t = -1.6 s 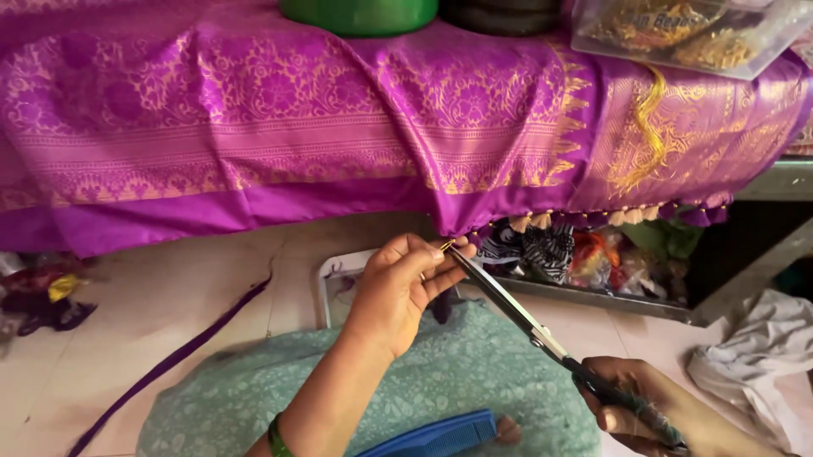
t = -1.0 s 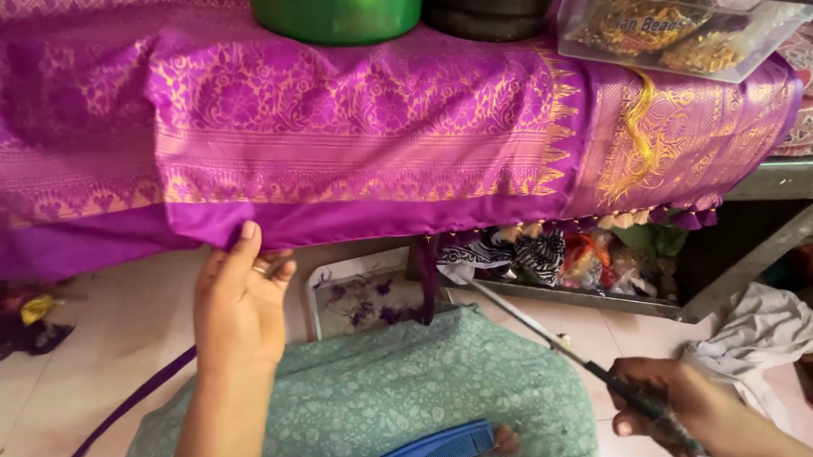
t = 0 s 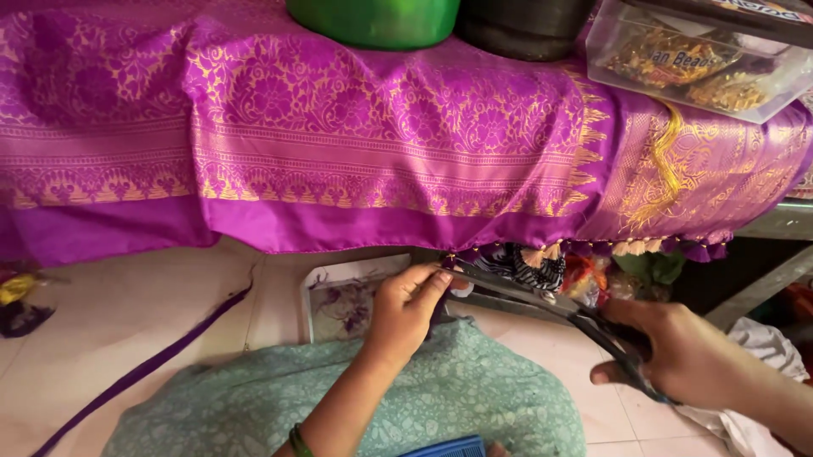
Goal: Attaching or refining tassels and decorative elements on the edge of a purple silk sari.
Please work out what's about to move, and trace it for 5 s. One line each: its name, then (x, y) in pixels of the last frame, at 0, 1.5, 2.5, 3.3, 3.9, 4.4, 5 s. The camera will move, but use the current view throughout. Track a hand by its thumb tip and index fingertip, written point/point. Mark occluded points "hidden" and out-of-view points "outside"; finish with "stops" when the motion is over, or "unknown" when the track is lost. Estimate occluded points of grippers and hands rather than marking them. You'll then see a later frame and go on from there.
black-handled scissors: (578, 317) outside stops
purple thread bundle: (438, 308) (355, 406) hidden (380, 386) (289, 416) stops
peach thread bundle with needle: hidden hidden hidden hidden outside outside (634, 444)
purple silk sari with gold border: (394, 152) (394, 152) (426, 176) (448, 178) stops
left hand: (447, 276)/(459, 277) (343, 456)/outside (468, 238)/(480, 243) (333, 408)/(326, 407) (276, 404)/(275, 392) (436, 410)/(439, 402) (430, 421)/(432, 412)
right hand: (590, 376)/(604, 330) (433, 376)/(429, 372) (719, 400)/(723, 395) (457, 373)/(457, 369) (450, 371)/(450, 350) outside (639, 456)/outside

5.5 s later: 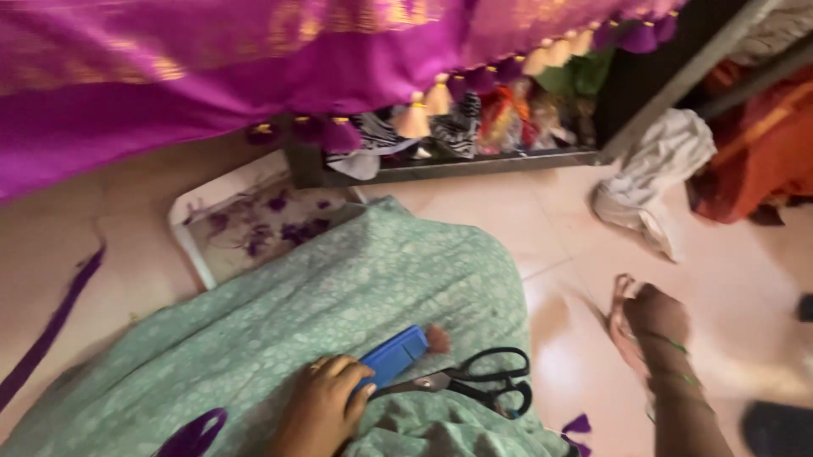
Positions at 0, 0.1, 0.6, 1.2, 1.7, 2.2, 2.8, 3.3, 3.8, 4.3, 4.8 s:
blue plastic comb: (387, 358) (387, 358) (387, 358) (387, 358) (387, 358) (387, 358) (340, 429) (584, 252) (523, 339) (526, 304) (597, 245)
peach thread bundle with needle: (621, 324) (628, 338) (580, 343) (601, 331) (527, 254) (304, 368) (149, 282) (422, 286) (488, 287) (462, 281) (458, 283)
left hand: (371, 390)/(367, 375) (371, 388)/(365, 375) (364, 396)/(362, 379) (372, 400)/(366, 385) (424, 311)/(426, 294) (361, 227)/(355, 217) (264, 18)/outside (455, 269)/(450, 259) (478, 309)/(482, 296) (449, 262)/(451, 253) (331, 298)/(339, 294)
right hand: (631, 293)/(632, 295) (662, 293)/(662, 296) (607, 276)/(604, 261) (607, 287)/(607, 274) (577, 250)/(575, 235) (423, 291)/(421, 280) (378, 424)/(362, 415) (535, 276)/(517, 269) (502, 272)/(499, 260) (481, 296)/(455, 304) (587, 260)/(575, 265)

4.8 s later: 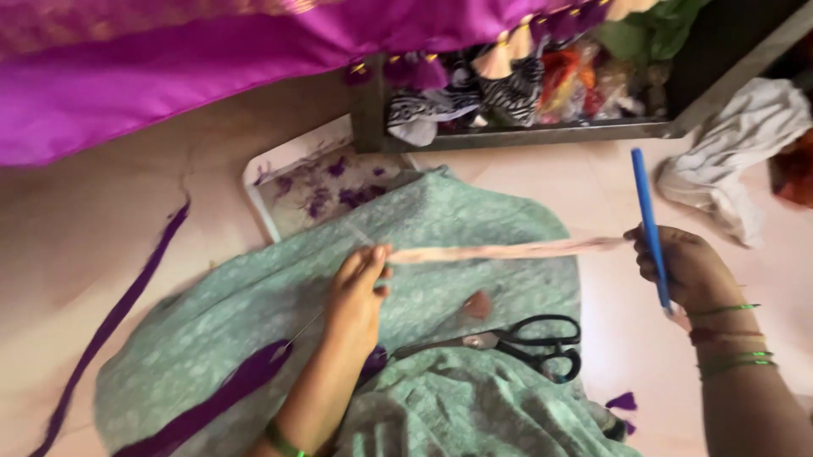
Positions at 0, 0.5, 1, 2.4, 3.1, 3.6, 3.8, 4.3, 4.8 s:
blue plastic comb: (650, 228) (625, 228) (531, 253) (557, 223) (509, 254) (577, 210) (594, 211) (576, 214) (529, 227)
peach thread bundle with needle: (502, 251) (503, 285) (473, 293) (474, 291) (472, 288) (474, 287) (483, 284) (479, 287) (472, 291)
left hand: (379, 254)/(385, 253) (405, 293)/(410, 301) (386, 300)/(389, 308) (379, 305)/(382, 312) (384, 306)/(387, 315) (392, 313)/(394, 321) (390, 312)/(392, 320) (391, 315)/(392, 324) (384, 316)/(387, 323)
right hand: (638, 241)/(624, 246) (620, 263)/(626, 251) (581, 270)/(583, 258) (593, 266)/(597, 255) (574, 272)/(565, 255) (590, 253)/(592, 248) (594, 257)/(594, 249) (584, 255)/(587, 244) (574, 264)/(573, 243)

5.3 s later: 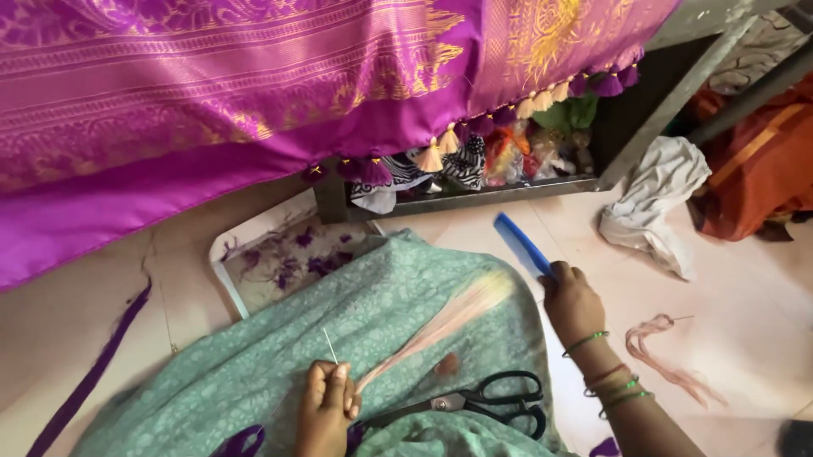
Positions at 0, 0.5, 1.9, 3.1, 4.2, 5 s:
blue plastic comb: (527, 250) (494, 259) (468, 292) (468, 346) stops
peach thread bundle with needle: (436, 328) (424, 333) (415, 338) (406, 301) (442, 208) (447, 214)
purple silk sari with gold border: (295, 86) (295, 86) (295, 86) (295, 86) (262, 106) (262, 107)
left hand: (342, 370)/(344, 378) (330, 369)/(336, 375) (323, 376)/(327, 383) (396, 319)/(394, 301) (414, 183)/(426, 179) (428, 190)/(432, 187)
right hand: (537, 282)/(545, 274) (533, 295)/(523, 274) (527, 321)/(519, 299) (422, 310)/(414, 294) (449, 196)/(445, 211) (451, 182)/(439, 195)

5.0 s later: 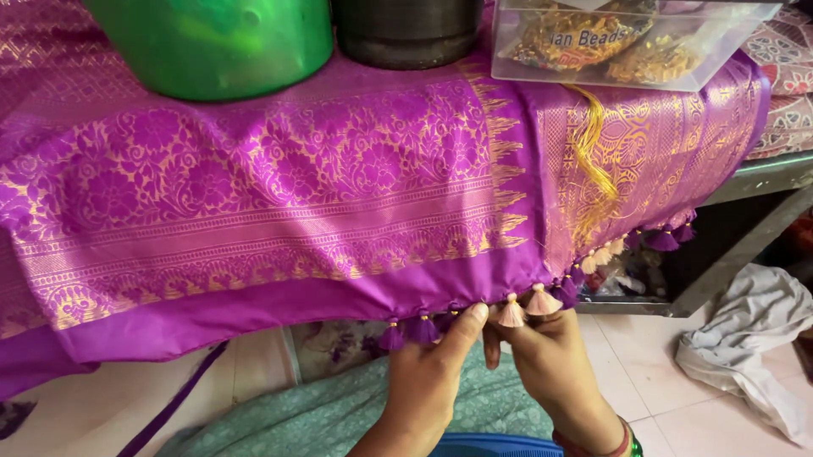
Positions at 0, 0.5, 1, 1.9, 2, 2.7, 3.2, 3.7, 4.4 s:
peach thread bundle with needle: (492, 336) hidden hidden hidden hidden (460, 320) (476, 311) (494, 300) (495, 284)
purple silk sari with gold border: (349, 218) (365, 211) (352, 224) (346, 220) (346, 219) (348, 216) (349, 217) (357, 224) (354, 224)
left hand: (477, 314)/(480, 311) (484, 284)/(495, 295) (506, 295)/(500, 305) (522, 308)/(518, 307) (520, 306)/(517, 306) (427, 275)/(463, 285) (459, 290)/(465, 309) (472, 293)/(480, 293) (466, 294)/(478, 298)

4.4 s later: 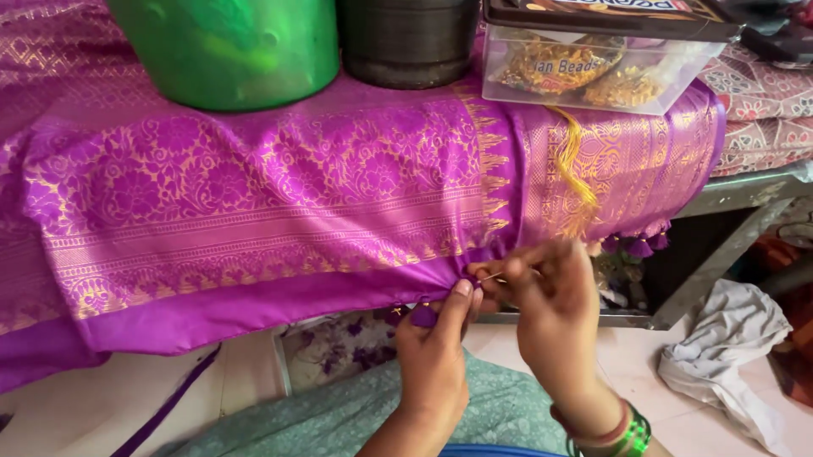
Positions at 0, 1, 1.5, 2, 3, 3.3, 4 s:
blue plastic comb: (498, 452) (498, 452) (498, 452) (498, 452) (498, 452) outside (572, 346)
peach thread bundle with needle: (489, 278) (609, 201) (628, 263) (455, 360) (466, 350) (447, 324) (455, 385)
purple silk sari with gold border: (358, 222) (360, 212) (362, 213) (346, 216) (375, 226) (378, 223) (362, 221)
left hand: (462, 288)/(473, 292) (452, 274)/(469, 278) (455, 281)/(469, 291) (468, 298)/(472, 298) (460, 297)/(450, 271) (458, 285)/(454, 270) (468, 293)/(472, 305)
right hand: (515, 263)/(521, 257) (732, 120)/(734, 121) unknown

